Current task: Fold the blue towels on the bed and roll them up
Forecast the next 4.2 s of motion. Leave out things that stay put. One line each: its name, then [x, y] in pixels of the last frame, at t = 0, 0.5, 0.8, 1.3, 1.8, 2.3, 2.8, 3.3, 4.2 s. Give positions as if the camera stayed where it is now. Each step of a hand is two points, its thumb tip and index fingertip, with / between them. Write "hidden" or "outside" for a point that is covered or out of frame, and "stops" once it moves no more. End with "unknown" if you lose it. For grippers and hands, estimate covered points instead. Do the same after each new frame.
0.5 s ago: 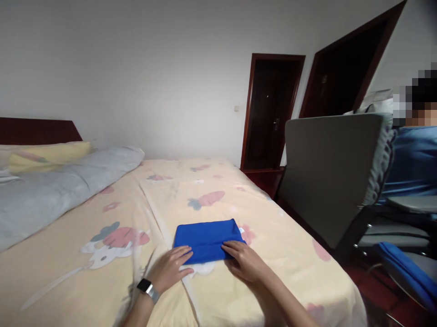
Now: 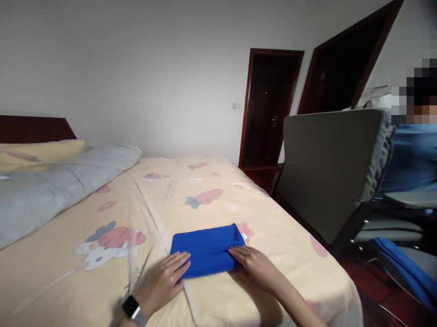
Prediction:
blue towel: [208, 251] [210, 260] [210, 258] [211, 255] [209, 255] [208, 254] [209, 248] [208, 243] [209, 240]
left hand: [180, 276]/[195, 263] [178, 237]/[176, 236] [176, 231]/[176, 232] [180, 236]/[183, 234] [188, 288]/[198, 269] [179, 292]/[190, 275] [173, 270]/[183, 265] [177, 252]/[173, 241] [202, 262]/[208, 248]
right hand: [244, 269]/[226, 252] [238, 228]/[236, 229] [238, 225]/[235, 223] [239, 226]/[236, 223] [241, 276]/[227, 264] [244, 274]/[233, 264] [246, 263]/[236, 253] [241, 245]/[240, 234] [212, 261]/[205, 247]

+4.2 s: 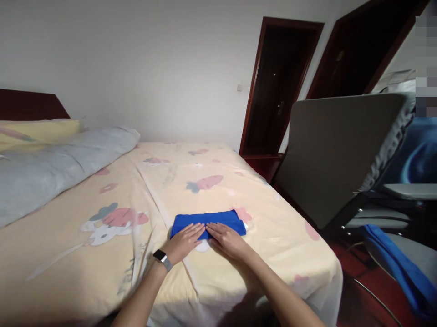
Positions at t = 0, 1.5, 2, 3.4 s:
blue towel: [208, 223] [208, 225] [207, 222] [227, 230]
left hand: [201, 242]/[207, 229] [180, 239]/[186, 229] [177, 227]/[181, 220] [191, 230]/[193, 221]
right hand: [211, 241]/[204, 228] [237, 235]/[229, 224] [240, 227]/[232, 217] [263, 225]/[259, 217]

